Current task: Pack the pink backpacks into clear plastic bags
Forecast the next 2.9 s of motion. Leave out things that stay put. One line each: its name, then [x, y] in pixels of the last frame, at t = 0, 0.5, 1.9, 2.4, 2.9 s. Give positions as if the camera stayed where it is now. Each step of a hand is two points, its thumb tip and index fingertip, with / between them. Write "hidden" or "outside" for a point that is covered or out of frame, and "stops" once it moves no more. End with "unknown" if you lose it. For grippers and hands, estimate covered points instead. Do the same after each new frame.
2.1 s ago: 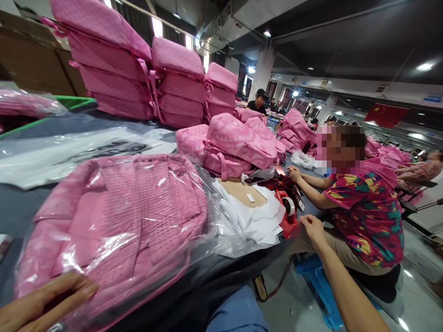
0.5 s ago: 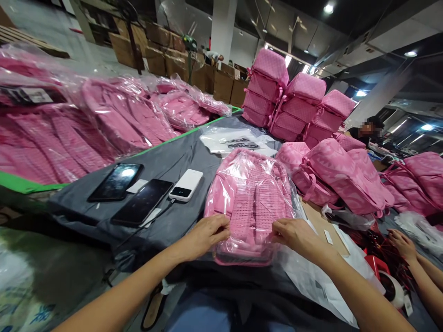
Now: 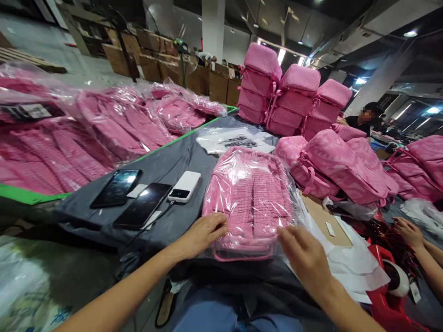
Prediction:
left hand: [229, 226]/[220, 234] [222, 240]/[222, 237] unknown
right hand: [279, 236]/[271, 229] [264, 247]/[265, 223] [436, 308]/[428, 315] [429, 315]/[423, 326] [344, 305]/[339, 323]

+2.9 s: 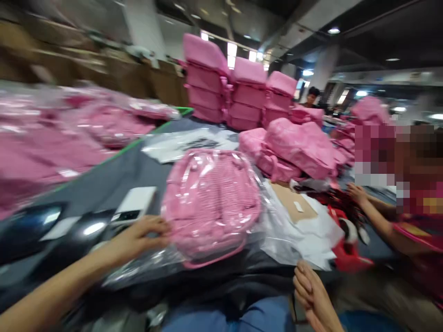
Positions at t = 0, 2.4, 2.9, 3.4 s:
pink backpack in clear plastic bag: [211, 203] [233, 187] outside outside
left hand: [174, 237]/[169, 240] [210, 218]/[209, 189] outside [201, 193]/[207, 194]

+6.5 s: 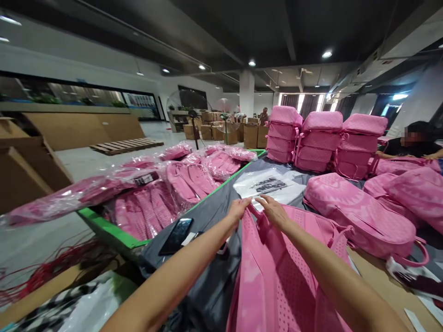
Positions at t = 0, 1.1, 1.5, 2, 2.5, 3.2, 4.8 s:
pink camouflage backpack: [291, 277] [296, 278] [300, 267] [309, 287] [294, 285] [296, 298] [292, 269]
left hand: [253, 198]/[250, 206] [284, 208]/[278, 201] [321, 226]/[332, 219] [337, 325]/outside unknown
right hand: [264, 212]/[253, 204] [332, 325]/[324, 313] [336, 216]/[340, 223] [343, 210]/[344, 214] [302, 218]/[308, 210] [313, 249]/[308, 236] [310, 231]/[312, 225]

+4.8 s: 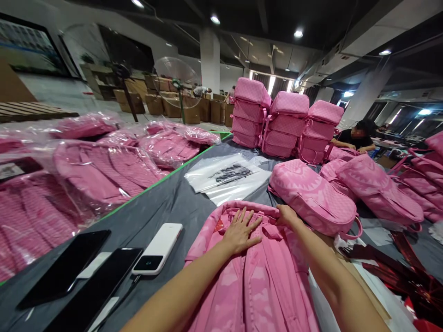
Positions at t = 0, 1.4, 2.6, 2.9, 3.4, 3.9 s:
pink camouflage backpack: [251, 275] [246, 292] [246, 290] [243, 296] [247, 299] [243, 310]
right hand: [273, 221]/[276, 214] [246, 227]/[239, 217] outside outside [246, 315]/[244, 310] [253, 264]/[257, 243]

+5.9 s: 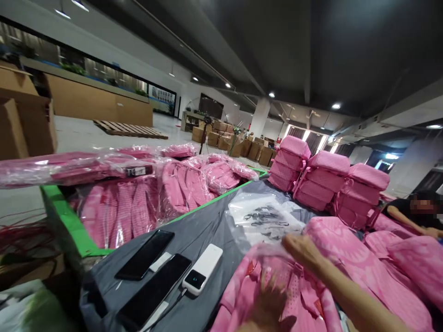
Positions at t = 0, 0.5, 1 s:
pink camouflage backpack: [277, 300] outside outside
clear plastic bag with black print: [267, 226] [276, 268] outside

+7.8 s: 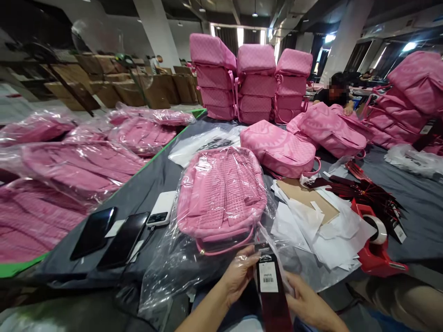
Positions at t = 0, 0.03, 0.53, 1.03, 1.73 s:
dark red hang tag with barcode: [271, 290] [271, 291] [279, 282] hidden hidden
white paper sheet: [277, 258] [277, 259] [280, 261] [281, 279] [266, 304]
left hand: [264, 254]/[267, 251] [263, 253]/[265, 252] [263, 264]/[258, 259] [280, 273]/[288, 278] [265, 285]/[272, 281]
right hand: [274, 291]/[262, 275] [276, 287]/[264, 276] [282, 275]/[284, 282] [289, 303]/[279, 288] [299, 314]/[293, 320]

